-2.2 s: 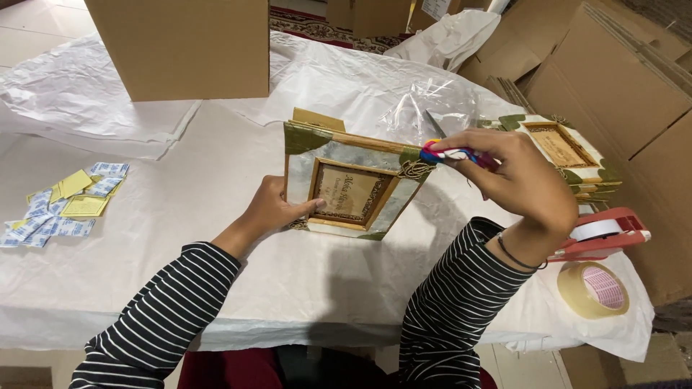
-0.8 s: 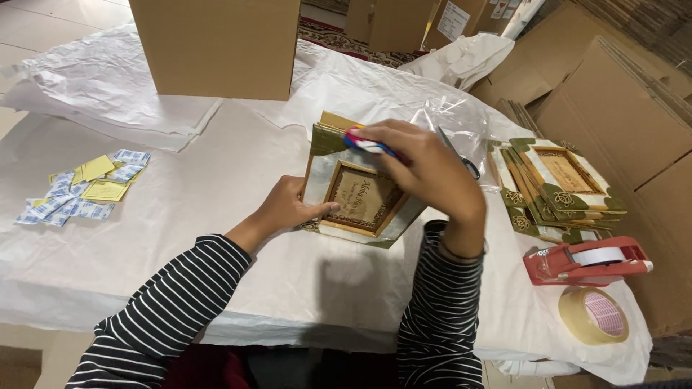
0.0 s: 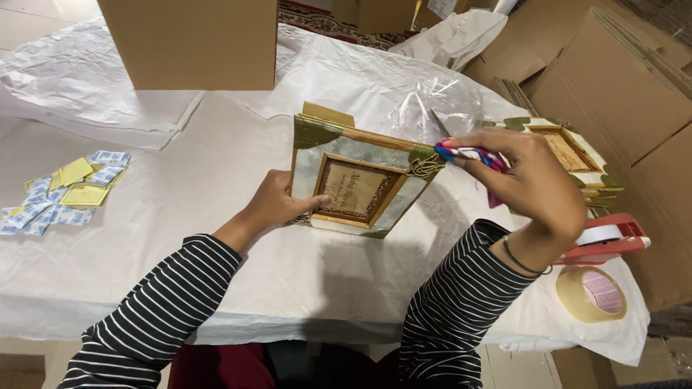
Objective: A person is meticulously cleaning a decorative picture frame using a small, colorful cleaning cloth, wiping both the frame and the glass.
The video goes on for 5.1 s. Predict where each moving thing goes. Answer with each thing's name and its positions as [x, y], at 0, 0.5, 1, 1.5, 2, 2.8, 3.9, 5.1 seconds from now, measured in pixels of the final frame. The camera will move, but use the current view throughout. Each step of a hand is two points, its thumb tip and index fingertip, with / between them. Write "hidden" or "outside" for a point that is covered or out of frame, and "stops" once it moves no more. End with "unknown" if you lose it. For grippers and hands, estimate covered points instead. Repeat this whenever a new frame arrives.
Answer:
colorful cleaning cloth: [467, 155] [397, 142] [348, 130] [307, 121] [398, 142] [411, 142] [406, 146] [403, 145]
left hand: [329, 201]/[317, 197] [329, 199]/[328, 187] [327, 195]/[327, 179] [326, 196]/[320, 188] [328, 199]/[323, 189] [328, 199]/[326, 186] [325, 202]/[318, 191] [321, 200]/[313, 190]
right hand: [456, 161]/[439, 147] [409, 147]/[378, 133] [361, 139]/[335, 120] [328, 138]/[296, 110] [407, 145]/[375, 130] [410, 147]/[388, 130] [410, 150]/[383, 135] [403, 148]/[378, 134]

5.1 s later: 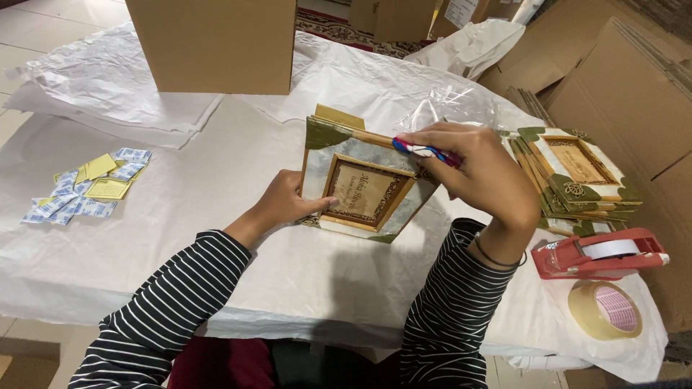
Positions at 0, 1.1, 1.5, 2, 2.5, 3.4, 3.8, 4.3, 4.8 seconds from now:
colorful cleaning cloth: [422, 150] [380, 142] [326, 135] [361, 142] [449, 150] [349, 128] [318, 123] [367, 138] [454, 158]
left hand: [336, 203]/[328, 193] [338, 201]/[337, 183] [335, 202]/[320, 199] [338, 203]/[324, 201] [338, 205]/[322, 205] [339, 201]/[321, 201] [331, 202]/[315, 200] [336, 203]/[320, 201] [337, 204]/[323, 204]
right hand: [421, 153]/[397, 138] [393, 151]/[362, 129] [337, 150]/[314, 118] [359, 154]/[343, 129] [439, 163]/[439, 140] [352, 138]/[340, 124] [329, 138]/[314, 115] [371, 150]/[356, 132] [448, 164]/[434, 152]

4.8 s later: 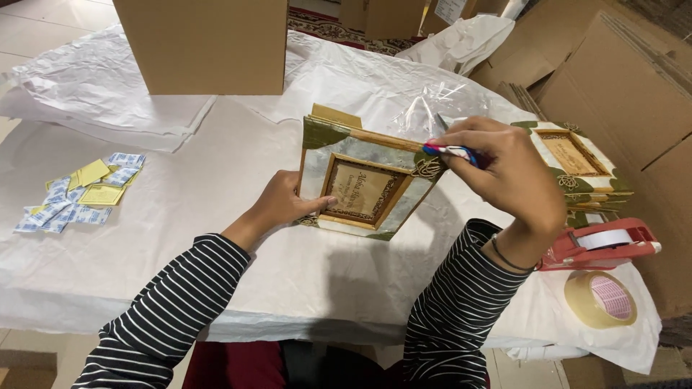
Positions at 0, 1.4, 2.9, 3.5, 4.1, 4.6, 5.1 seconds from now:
colorful cleaning cloth: [451, 152] [342, 128] [364, 134] [366, 133] [374, 133] [375, 133] [382, 133]
right hand: [445, 159]/[431, 147] [345, 135]/[330, 121] [358, 141]/[349, 129] [357, 139]/[349, 130] [360, 139]/[356, 127] [362, 137]/[357, 129] [367, 138]/[363, 129]

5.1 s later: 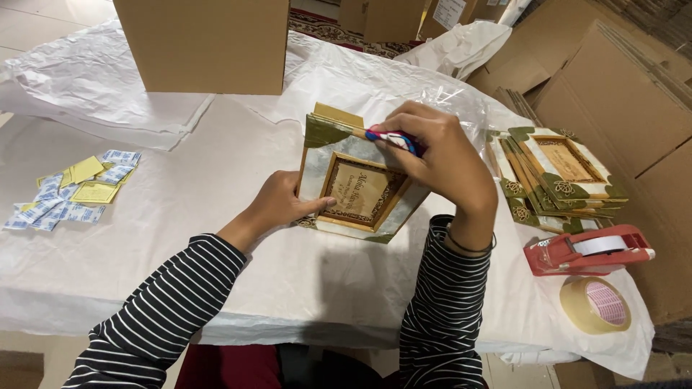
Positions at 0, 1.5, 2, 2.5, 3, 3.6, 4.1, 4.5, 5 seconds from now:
colorful cleaning cloth: [393, 138] [433, 110] [430, 110] [357, 139] [452, 141] [411, 140] [416, 146] [447, 155] [444, 158]
left hand: [337, 204]/[318, 200] [331, 205]/[322, 194] [332, 205]/[326, 194] [331, 202]/[328, 185] [332, 203]/[314, 205] [331, 201]/[313, 203] [333, 204]/[312, 204] [330, 202]/[325, 185] [332, 203]/[316, 196]
right hand: [378, 143]/[373, 133] [416, 102]/[434, 101] [438, 122]/[417, 104] [388, 149]/[358, 141] [473, 134]/[451, 132] [414, 137]/[408, 125] [405, 157]/[403, 138] [448, 155]/[432, 141] [440, 155]/[433, 143]

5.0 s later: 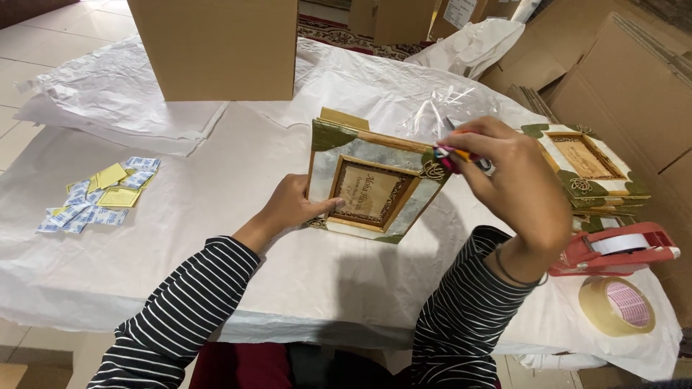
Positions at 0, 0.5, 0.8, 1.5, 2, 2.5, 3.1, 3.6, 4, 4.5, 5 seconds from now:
colorful cleaning cloth: [452, 158] [379, 136] [368, 131] [318, 121] [362, 133] [459, 150] [402, 134] [338, 126] [376, 134] [447, 146] [430, 143]
right hand: [447, 155]/[440, 144] [391, 143]/[380, 129] [377, 142]/[377, 125] [325, 132]/[317, 117] [385, 153]/[364, 132] [463, 160]/[453, 142] [411, 143]/[394, 129] [348, 136]/[329, 118] [391, 150]/[367, 134] [453, 157]/[437, 142] [429, 151]/[413, 136]

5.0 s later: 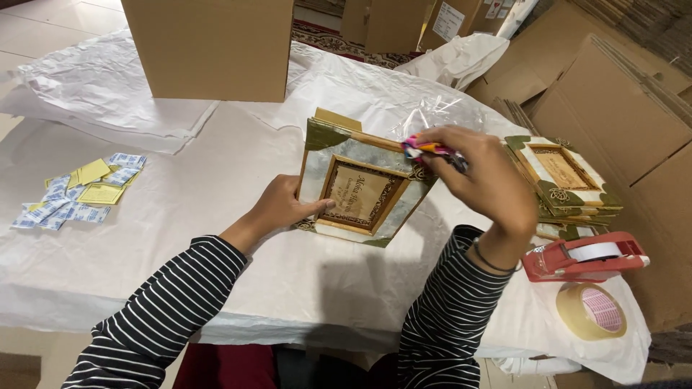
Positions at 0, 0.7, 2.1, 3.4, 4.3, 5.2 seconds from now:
colorful cleaning cloth: [427, 150] [324, 123] [365, 136] [428, 150] [359, 140] [424, 149]
right hand: [426, 158]/[411, 143] [335, 137]/[312, 118] [372, 149]/[353, 131] [433, 155]/[417, 144] [372, 151]/[346, 132] [431, 156]/[413, 142]

